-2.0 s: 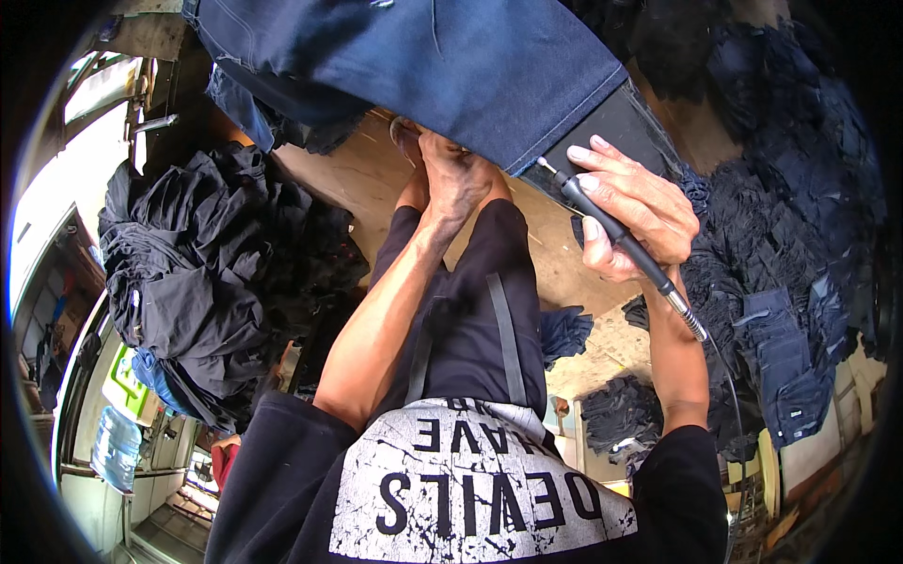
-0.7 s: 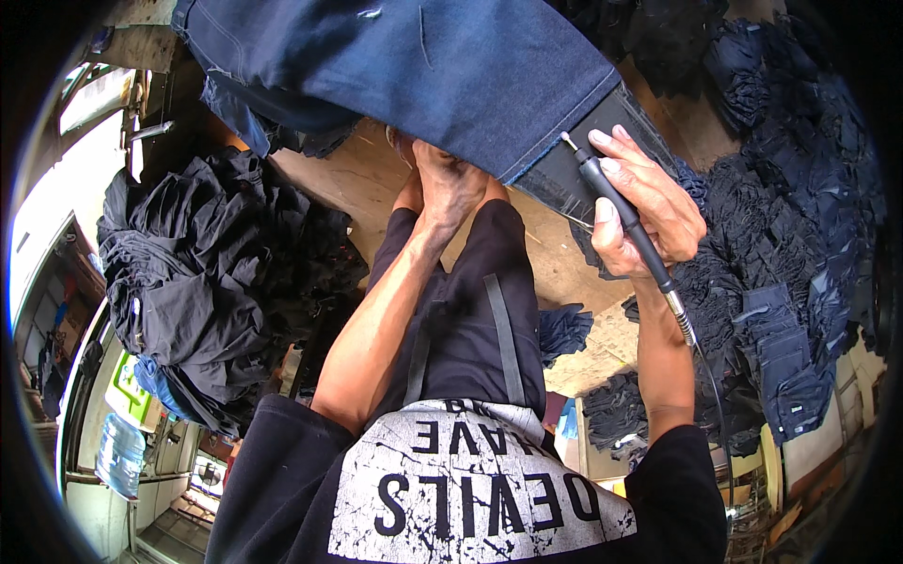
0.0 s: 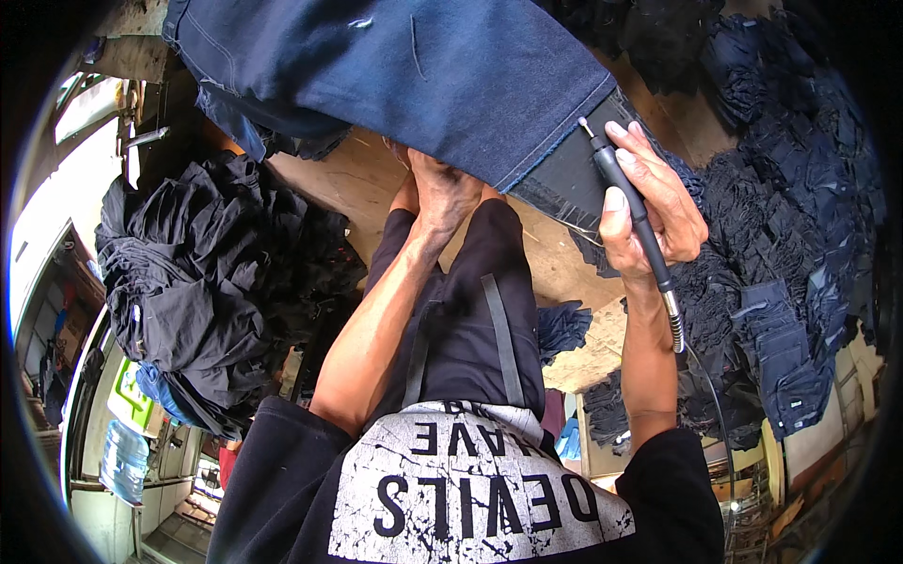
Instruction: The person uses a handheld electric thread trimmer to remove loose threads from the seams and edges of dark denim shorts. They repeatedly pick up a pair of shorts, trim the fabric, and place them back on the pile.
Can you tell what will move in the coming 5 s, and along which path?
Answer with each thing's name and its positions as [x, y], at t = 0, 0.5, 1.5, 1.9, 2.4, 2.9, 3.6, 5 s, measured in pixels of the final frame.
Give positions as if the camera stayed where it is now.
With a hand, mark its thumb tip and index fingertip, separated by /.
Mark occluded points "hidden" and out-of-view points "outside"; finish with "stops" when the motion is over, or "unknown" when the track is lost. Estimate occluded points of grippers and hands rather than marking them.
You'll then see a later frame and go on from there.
black handheld electric trimmer: [636, 216] [645, 212] [643, 256] [644, 240] [721, 226] [630, 145] [726, 244] [421, 100]
dark blue denim shorts: [402, 73] [402, 74] [408, 90] [406, 84] [388, 53] [383, 16] [612, 127] outside
left hand: [483, 146]/[476, 140] [485, 153]/[475, 141] [496, 156]/[470, 115] [497, 151]/[469, 108] [467, 157]/[440, 110] [243, 12]/[230, 3] [417, 44]/[407, 37] [343, 79]/[272, 35]
right hand: [622, 186]/[624, 147] [629, 179]/[636, 142] [629, 229]/[626, 191] [628, 213]/[630, 175] [738, 202]/[732, 155] [572, 101]/[620, 81] [741, 218]/[743, 206] [369, 76]/[347, 49]

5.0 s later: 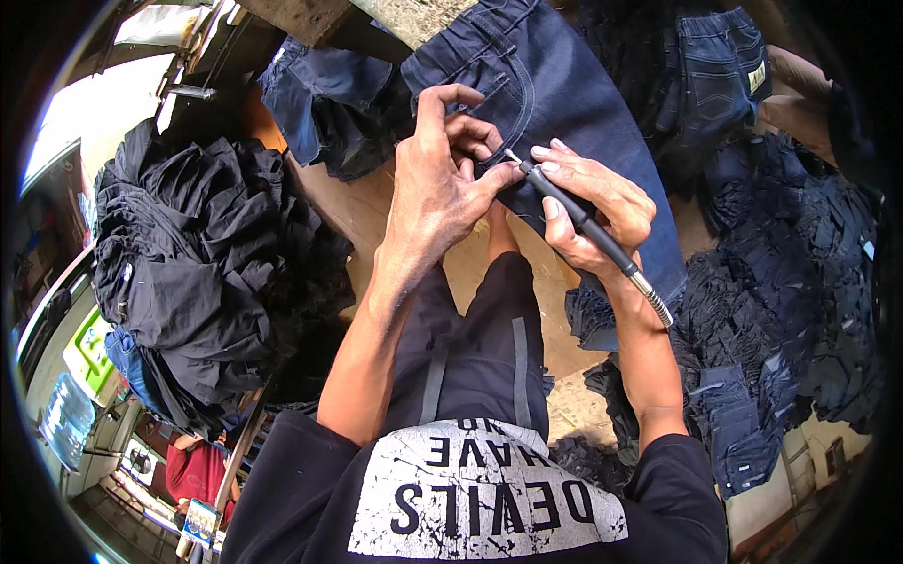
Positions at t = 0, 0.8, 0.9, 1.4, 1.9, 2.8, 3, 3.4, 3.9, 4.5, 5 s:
black handheld electric trimmer: [590, 230] [586, 224] [585, 223] [590, 219] [594, 215] [601, 205] [602, 204] [603, 200] [601, 191] [633, 288] [645, 301]
dark blue denim shorts: [564, 120] [566, 123] [565, 123] [567, 123] [568, 117] [565, 107] [565, 106] [562, 102] [563, 100] [527, 116] [510, 132]
left hand: [513, 170]/[473, 100] [513, 175]/[469, 99] [515, 174]/[468, 99] [518, 178]/[466, 103] [522, 181]/[464, 105] [516, 181]/[458, 100] [516, 183]/[462, 101] [529, 186]/[465, 104] [524, 186]/[475, 106] [436, 79]/[341, 32] [543, 245]/[535, 229]
right hand: [555, 192]/[550, 165] [554, 194]/[550, 162] [555, 193]/[550, 161] [559, 190]/[555, 157] [561, 188]/[561, 154] [567, 174]/[565, 142] [569, 172]/[567, 141] [569, 167]/[572, 137] [567, 162]/[574, 134] [602, 230]/[623, 216] [616, 257]/[629, 238]

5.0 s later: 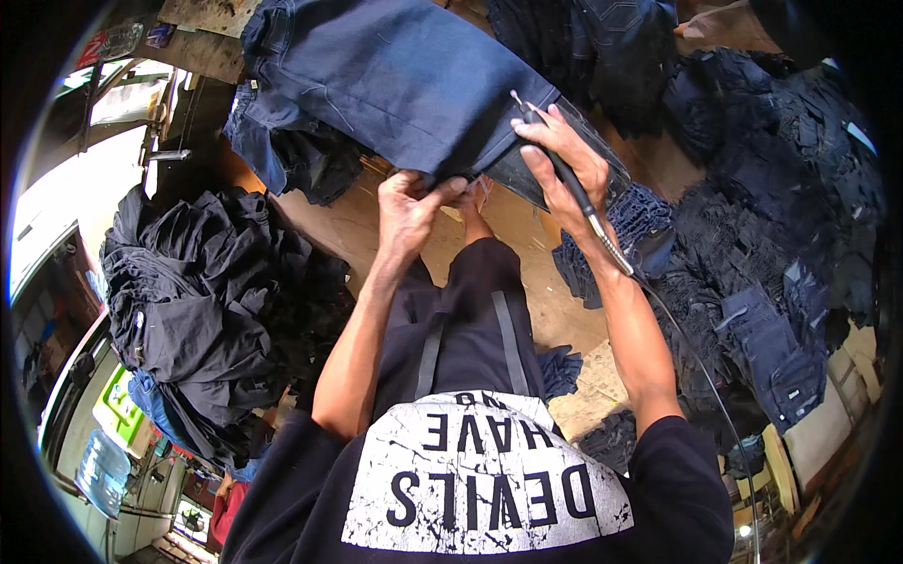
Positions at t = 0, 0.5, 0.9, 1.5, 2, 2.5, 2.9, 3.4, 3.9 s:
black handheld electric trimmer: [571, 183] [575, 217] [569, 224] [575, 218] [580, 212] [586, 208] [576, 218] [582, 211] [586, 205]
dark blue denim shorts: [402, 87] [426, 119] [426, 124] [427, 123] [426, 122] stops
left hand: [466, 175]/[457, 165] [484, 187]/[471, 182] [485, 189]/[474, 183] [485, 188]/[472, 181] [487, 186]/[464, 174] [471, 174]/[468, 170] [474, 182]/[469, 170] [467, 178]/[460, 158] [470, 177]/[460, 158]
right hand: [521, 149]/[522, 125] [552, 195]/[546, 177] [548, 207]/[536, 187] [550, 197]/[545, 178] [559, 190]/[550, 169] [566, 190]/[558, 169] [552, 201]/[542, 181] [557, 194]/[550, 172] [562, 189]/[557, 166]

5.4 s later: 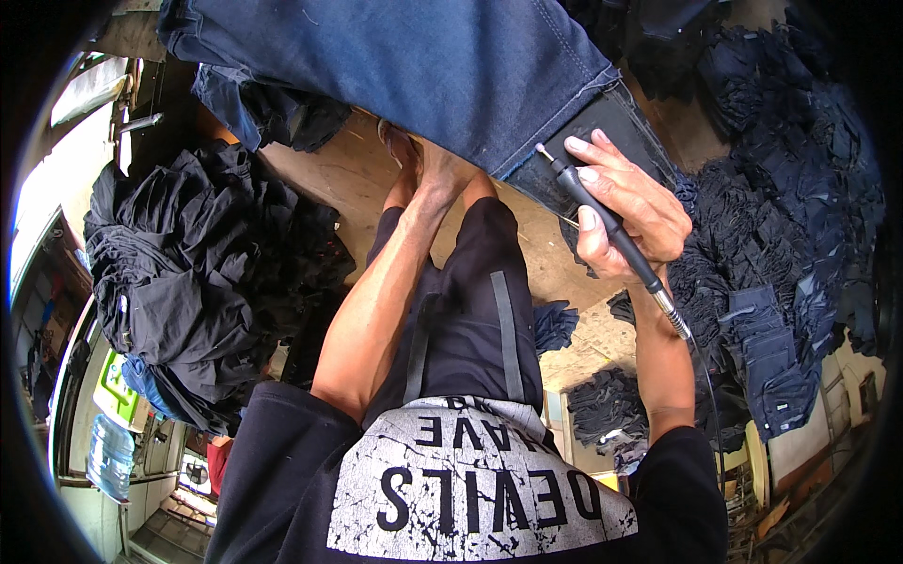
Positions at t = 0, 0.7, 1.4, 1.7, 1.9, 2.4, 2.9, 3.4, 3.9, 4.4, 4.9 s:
black handheld electric trimmer: [615, 231] [626, 217] [638, 202] [672, 200] [705, 206] [644, 212] [640, 205] [633, 221] [686, 214] [609, 108] [654, 296]
dark blue denim shorts: [406, 68] [404, 65] [402, 64] [405, 62] [404, 32] [452, 74] [466, 74] [469, 73] [394, 20] [394, 2] [573, 141]
left hand: [480, 135]/[450, 99] [477, 133]/[446, 98] [478, 128]/[446, 92] [468, 141]/[437, 106] [490, 118]/outside outside outside outside unknown
right hand: [586, 198]/[584, 172] [609, 186]/[606, 149] [617, 170]/[621, 137] [666, 175]/[676, 138] [715, 172]/[722, 142] [622, 175]/[625, 146] [614, 173]/[615, 142] [613, 185]/[603, 155] [703, 169]/[667, 128] [590, 43]/[602, 25] [688, 271]/[694, 265]

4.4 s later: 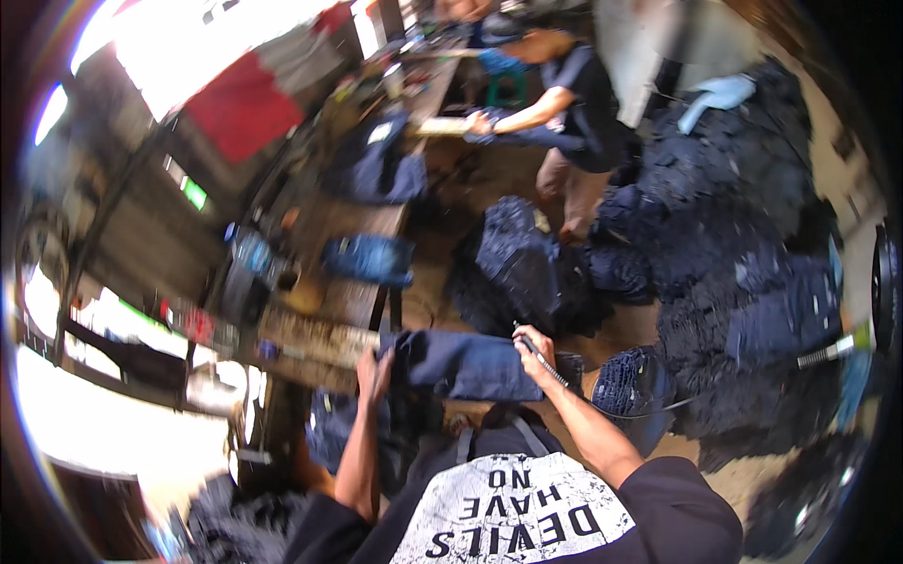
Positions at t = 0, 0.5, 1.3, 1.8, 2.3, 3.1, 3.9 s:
black handheld electric trimmer: [539, 358] [632, 400] [629, 452] [599, 472] [603, 500] [648, 414] [484, 403]
dark blue denim shorts: [454, 367] [551, 385] [448, 442] [353, 459] [381, 413] stops
dark blue denim shorts: [631, 386] [631, 386] [631, 386] [631, 386] [631, 386] [627, 395] [506, 374]
left hand: [393, 353]/[382, 354] [498, 340]/[484, 344] [495, 478]/[491, 471] [316, 440]/[313, 437] [415, 499]/[413, 493] [609, 409]/[613, 385] [432, 338]/[425, 313]
right hand: [519, 344]/[517, 336] [629, 374]/[629, 370] [608, 434]/[611, 427] [576, 452]/[580, 444] [589, 482]/[595, 477] [640, 400]/[649, 391] [465, 386]/[473, 372]

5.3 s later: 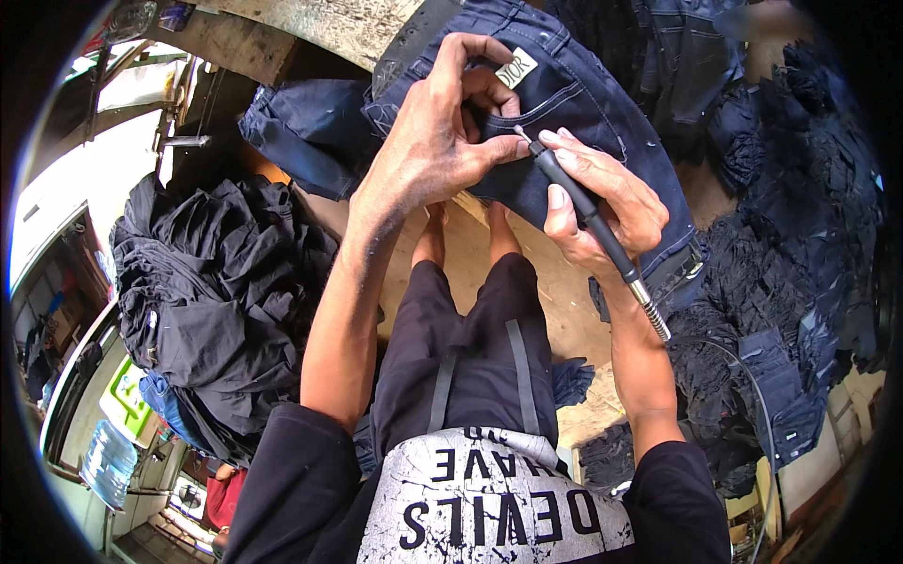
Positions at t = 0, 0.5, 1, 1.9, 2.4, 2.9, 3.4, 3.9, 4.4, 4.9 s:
black handheld electric trimmer: [593, 221] [590, 217] [597, 217] [609, 219] [611, 218] [620, 212] [623, 205] [628, 199] [677, 275] [694, 251]
dark blue denim shorts: [586, 120] [580, 119] [582, 122] [585, 125] [586, 127] [587, 125] [586, 126] [567, 140] [546, 111] [446, 65]
left hand: [520, 147]/[502, 59] [528, 136]/[501, 63] [532, 142]/[502, 62] [528, 144]/[502, 61] [526, 144]/[503, 60] [520, 144]/[505, 60] [526, 150]/[514, 64] [518, 151]/[520, 72] [532, 46]/[519, 14] [629, 138]/[629, 94]
right hand: [559, 178]/[562, 148] [555, 179]/[557, 148] [563, 182]/[565, 150] [581, 181]/[585, 146] [584, 178]/[589, 145] [591, 171]/[601, 143] [594, 166]/[607, 138] [601, 156]/[612, 132] [670, 213]/[674, 181] [678, 192]/[682, 171]

